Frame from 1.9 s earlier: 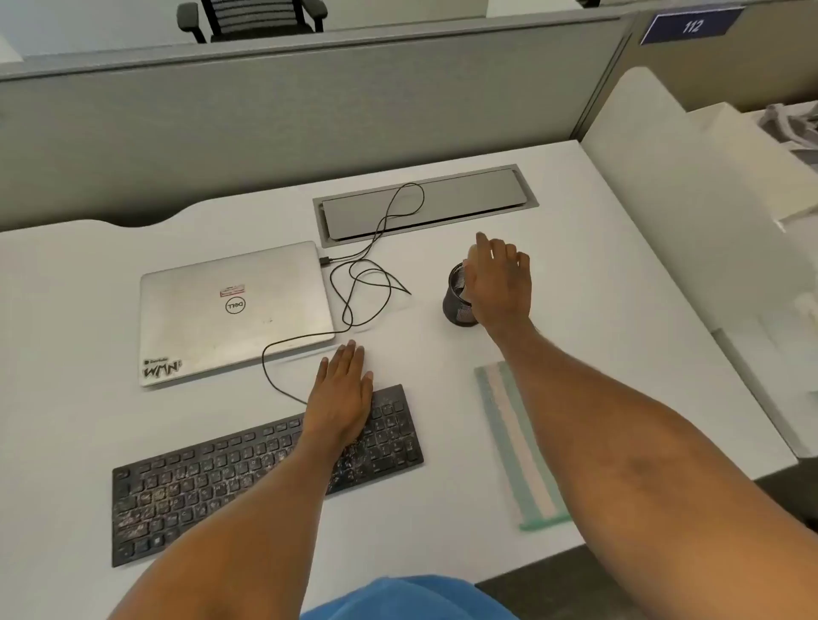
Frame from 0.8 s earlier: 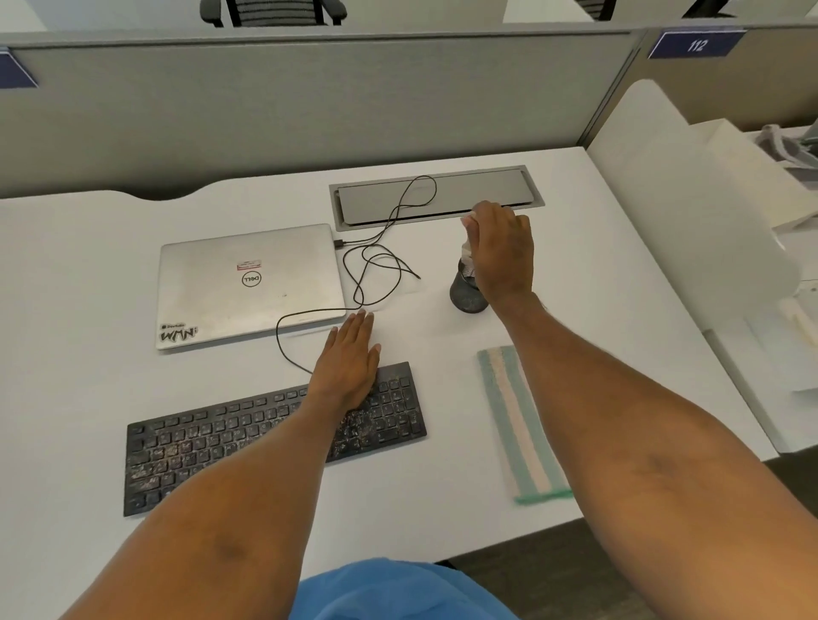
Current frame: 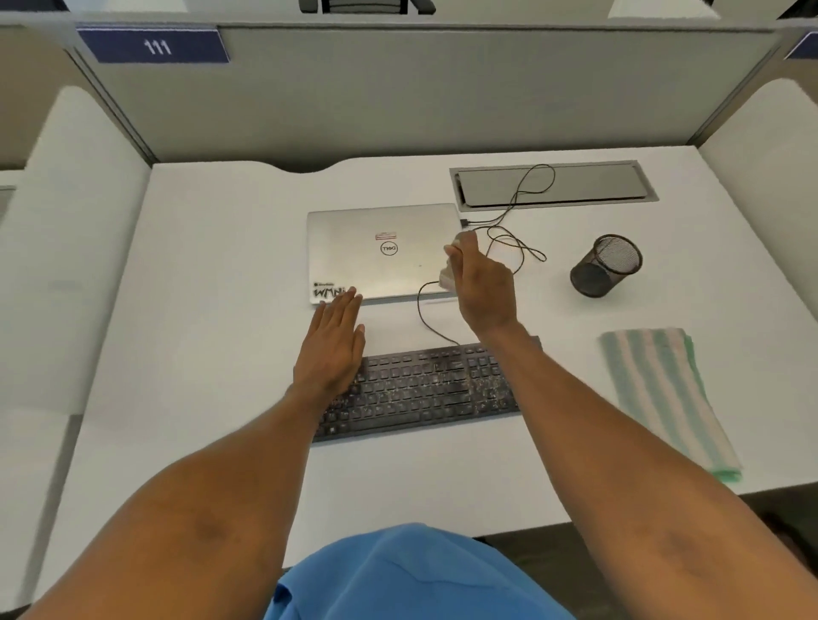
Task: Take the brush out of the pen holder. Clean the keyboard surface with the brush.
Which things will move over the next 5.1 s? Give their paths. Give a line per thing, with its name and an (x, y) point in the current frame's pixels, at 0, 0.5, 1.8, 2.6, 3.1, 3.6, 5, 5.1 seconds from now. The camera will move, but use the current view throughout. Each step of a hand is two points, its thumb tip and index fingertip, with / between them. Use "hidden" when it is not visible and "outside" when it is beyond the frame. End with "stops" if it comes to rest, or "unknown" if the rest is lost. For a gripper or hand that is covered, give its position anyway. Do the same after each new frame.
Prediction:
small pale-handled cleaning brush: (450, 271) (350, 317) (286, 363) (282, 371) (287, 364) (294, 364) (284, 366) (284, 360)
left hand: (354, 328)/(353, 298) (285, 359)/(286, 332) (273, 379)/(268, 348) (272, 381)/(268, 349) (268, 388)/(263, 354) stops
right hand: (447, 249)/(454, 253) (352, 307)/(360, 307) (286, 359)/(293, 362) (283, 369)/(288, 371) (292, 360)/(292, 363) (305, 367)/(297, 369) (295, 364)/(289, 359) (296, 362)/(289, 355)

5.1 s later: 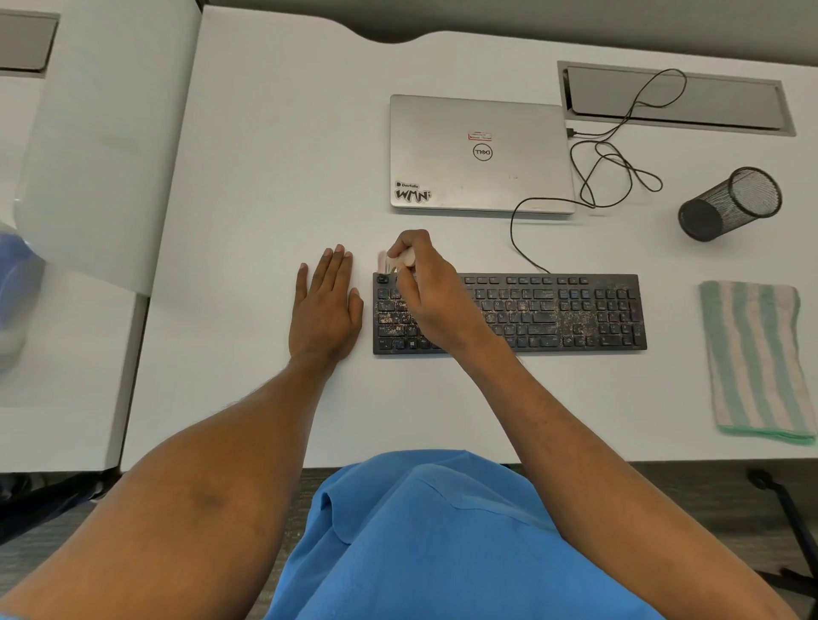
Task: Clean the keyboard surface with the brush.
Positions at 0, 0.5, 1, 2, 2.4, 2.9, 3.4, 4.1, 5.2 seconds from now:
small pale-handled cleaning brush: (391, 262) (404, 263) (414, 256) (414, 264) (420, 269) stops
right hand: (404, 266)/(398, 257) (417, 256)/(419, 254) (431, 248)/(432, 250) (420, 248)/(425, 257) (423, 251)/(428, 262) (427, 254)/(423, 266) (426, 256)/(424, 268) (432, 250)/(427, 264) (419, 256)/(421, 271)

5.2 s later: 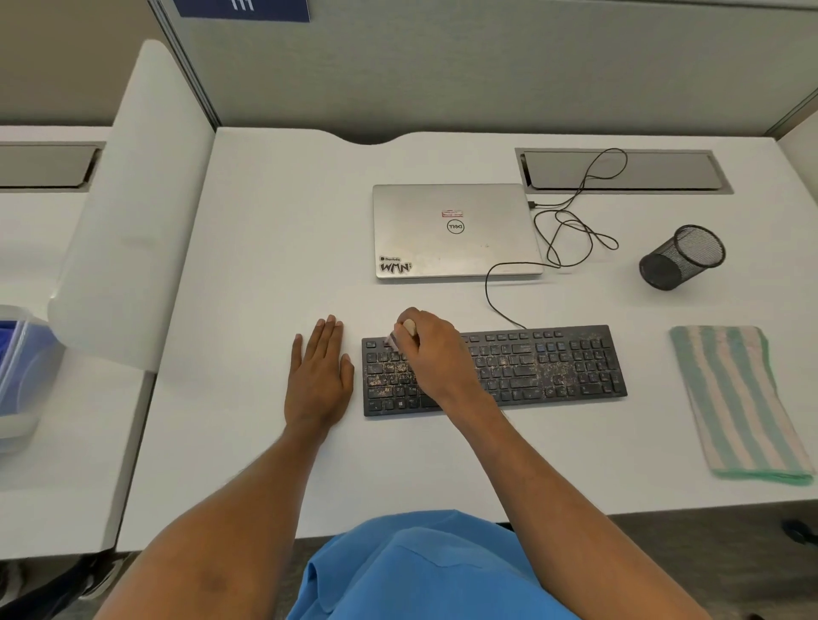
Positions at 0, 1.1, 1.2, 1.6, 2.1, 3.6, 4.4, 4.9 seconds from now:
small pale-handled cleaning brush: (397, 337) (395, 338) (390, 338) (398, 342) (392, 343) (389, 343) (384, 344) (379, 343)

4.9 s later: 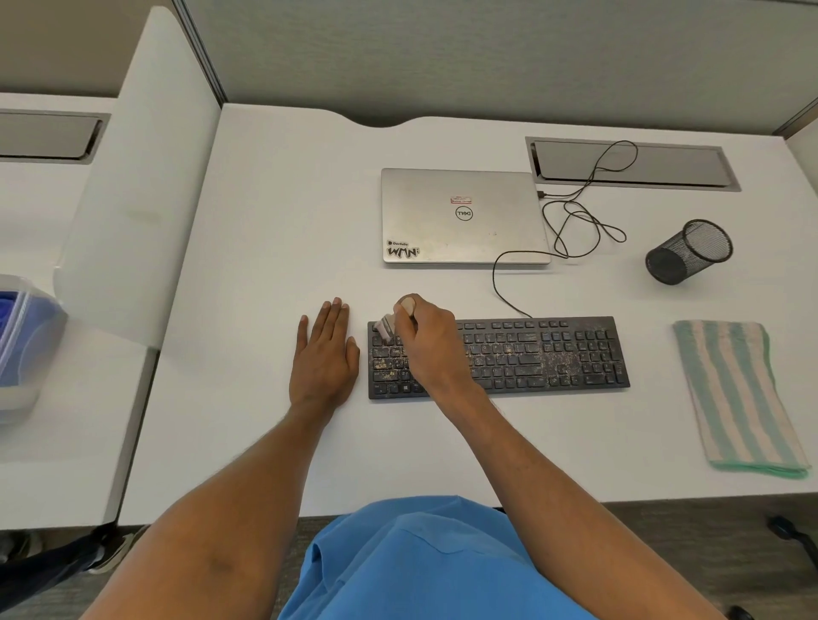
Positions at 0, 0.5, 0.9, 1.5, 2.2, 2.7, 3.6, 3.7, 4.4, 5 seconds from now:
small pale-handled cleaning brush: (389, 325) (388, 327) (389, 339) (381, 328) (377, 332) (384, 334) (374, 345) (372, 339) (370, 348) (374, 351)
right hand: (406, 307)/(407, 329) (405, 307)/(406, 330) (402, 312)/(407, 337) (393, 311)/(394, 329) (384, 320)/(379, 325) (395, 320)/(389, 326) (376, 337)/(372, 344) (373, 331)/(370, 338) (376, 347)/(367, 356) (382, 339)/(378, 349)

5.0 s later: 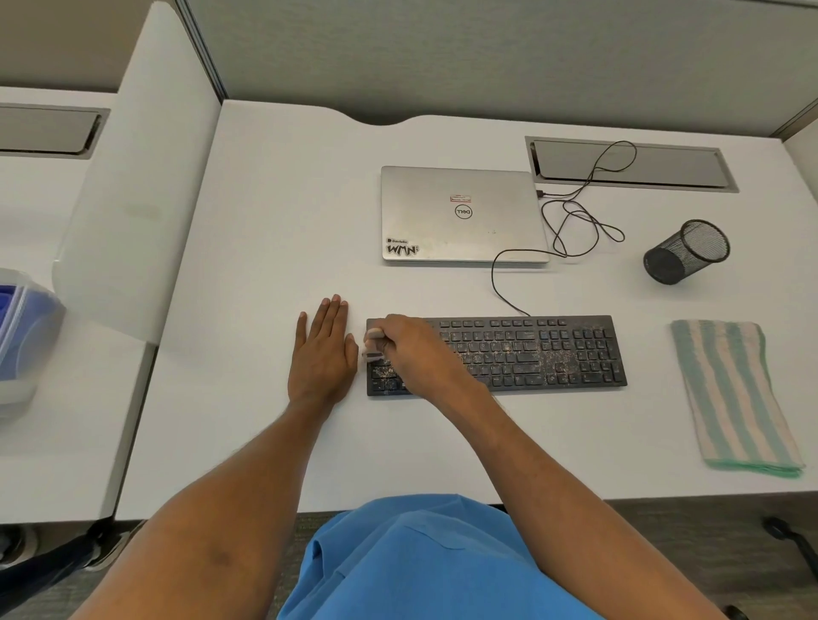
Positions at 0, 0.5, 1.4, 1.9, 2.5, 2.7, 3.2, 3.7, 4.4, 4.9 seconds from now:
small pale-handled cleaning brush: (373, 348) (373, 344) (391, 335) (390, 338) (390, 334) (391, 341) (391, 343) (397, 334) (391, 337) (378, 335)
right hand: (381, 335)/(377, 345) (371, 332)/(375, 347) (406, 317)/(404, 333) (403, 320)/(404, 338) (400, 318)/(402, 334) (401, 322)/(405, 338) (406, 323)/(408, 342) (408, 319)/(407, 335) (396, 327)/(389, 332) (394, 322)/(392, 334)

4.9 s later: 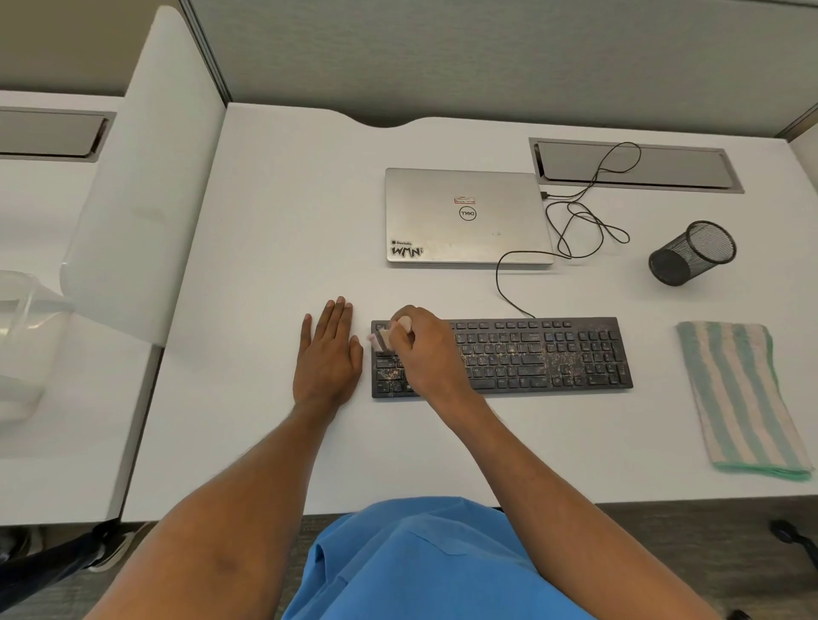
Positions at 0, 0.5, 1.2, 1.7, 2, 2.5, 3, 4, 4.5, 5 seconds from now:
small pale-handled cleaning brush: (383, 337) (382, 321) (389, 337) (398, 339) (383, 336) (384, 332) (392, 320) (397, 333) (398, 342) (400, 344)
right hand: (399, 324)/(397, 336) (397, 309)/(392, 320) (400, 330)/(392, 336) (411, 327)/(398, 325) (391, 329)/(380, 329) (396, 325)/(385, 323) (409, 303)/(404, 314) (415, 313)/(413, 328) (417, 322)/(416, 340) (416, 323)/(420, 339)

